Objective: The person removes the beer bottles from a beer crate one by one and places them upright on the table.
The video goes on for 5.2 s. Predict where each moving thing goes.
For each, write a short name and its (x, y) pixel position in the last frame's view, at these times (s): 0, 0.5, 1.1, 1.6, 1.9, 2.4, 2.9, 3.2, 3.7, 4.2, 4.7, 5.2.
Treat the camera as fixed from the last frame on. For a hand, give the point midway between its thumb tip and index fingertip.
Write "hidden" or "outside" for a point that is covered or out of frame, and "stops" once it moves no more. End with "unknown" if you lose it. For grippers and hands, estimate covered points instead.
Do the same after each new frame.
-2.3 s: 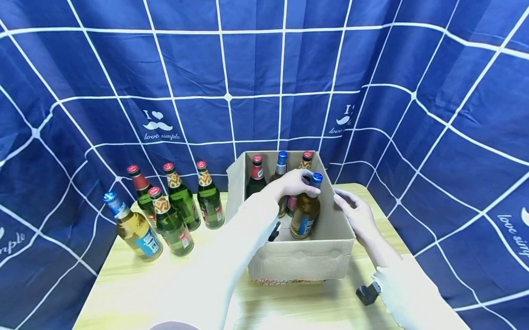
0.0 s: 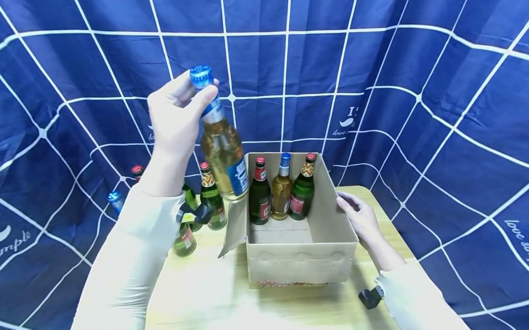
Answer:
golden beer bottle with blue cap: (222, 148) (209, 199) (208, 221) (205, 223) (204, 223) (200, 227) stops
green beer bottle with red neck label: (260, 195) (260, 195) (260, 195) (260, 195) (260, 195) (260, 195) (260, 195) (259, 196) (260, 197) (260, 201) (261, 172) (224, 162)
left hand: (220, 78) (210, 154) (206, 184) (203, 189) (205, 187) (213, 139) (258, 150) (269, 158) (271, 168) (272, 171) (269, 129) (223, 87)

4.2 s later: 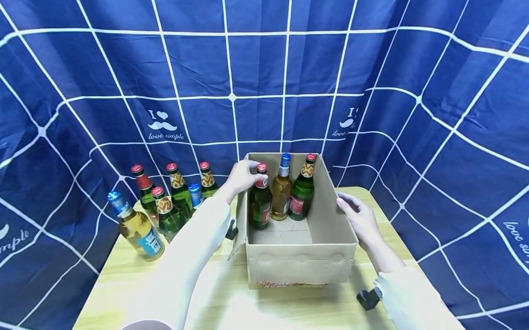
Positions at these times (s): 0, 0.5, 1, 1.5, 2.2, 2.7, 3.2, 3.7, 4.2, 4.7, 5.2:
green beer bottle with red neck label: (260, 201) (262, 172) (229, 159) (176, 222) (130, 260) (117, 261) stops
left hand: (272, 171) (271, 129) (226, 86) (167, 168) (111, 226) (95, 230) (98, 229) (97, 188) (178, 140) (265, 134) (287, 152)

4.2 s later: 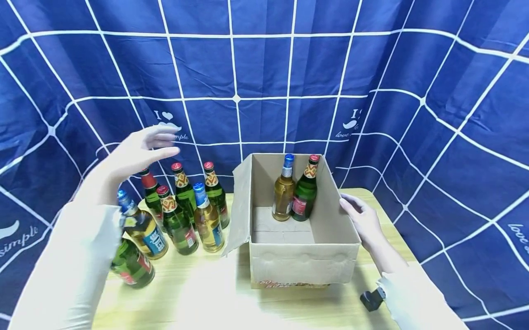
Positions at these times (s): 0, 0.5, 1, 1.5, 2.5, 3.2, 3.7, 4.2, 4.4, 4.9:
golden beer bottle with blue cap: (283, 192) (283, 192) (283, 192) (284, 191) (285, 197) (283, 207) (293, 167) (247, 143) (215, 156) (184, 228)
left hand: (184, 140) (269, 134) (291, 152) (296, 156) (302, 182) (304, 173) (308, 127) (238, 65) (203, 83) (172, 180)

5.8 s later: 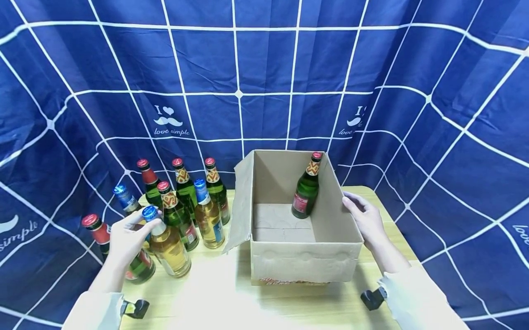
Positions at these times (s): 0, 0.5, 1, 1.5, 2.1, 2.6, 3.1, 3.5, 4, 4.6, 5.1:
green beer bottle with gold neck label: (308, 189) (308, 189) (308, 189) (308, 189) (308, 189) (308, 189) (308, 189) (307, 192) (306, 195) (304, 184) (307, 156)
left hand: (163, 216) (159, 215) (169, 170) (235, 139) (302, 144) (330, 156) (327, 160) (326, 173) (325, 179) (322, 145) (324, 108)

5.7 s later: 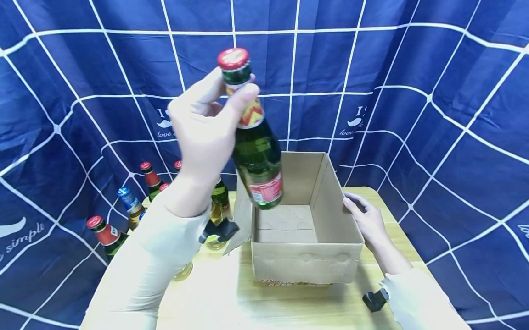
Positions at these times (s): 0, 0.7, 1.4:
green beer bottle with gold neck label: (255, 147) (205, 215) (205, 241)
left hand: (259, 80) (202, 172) (203, 209)

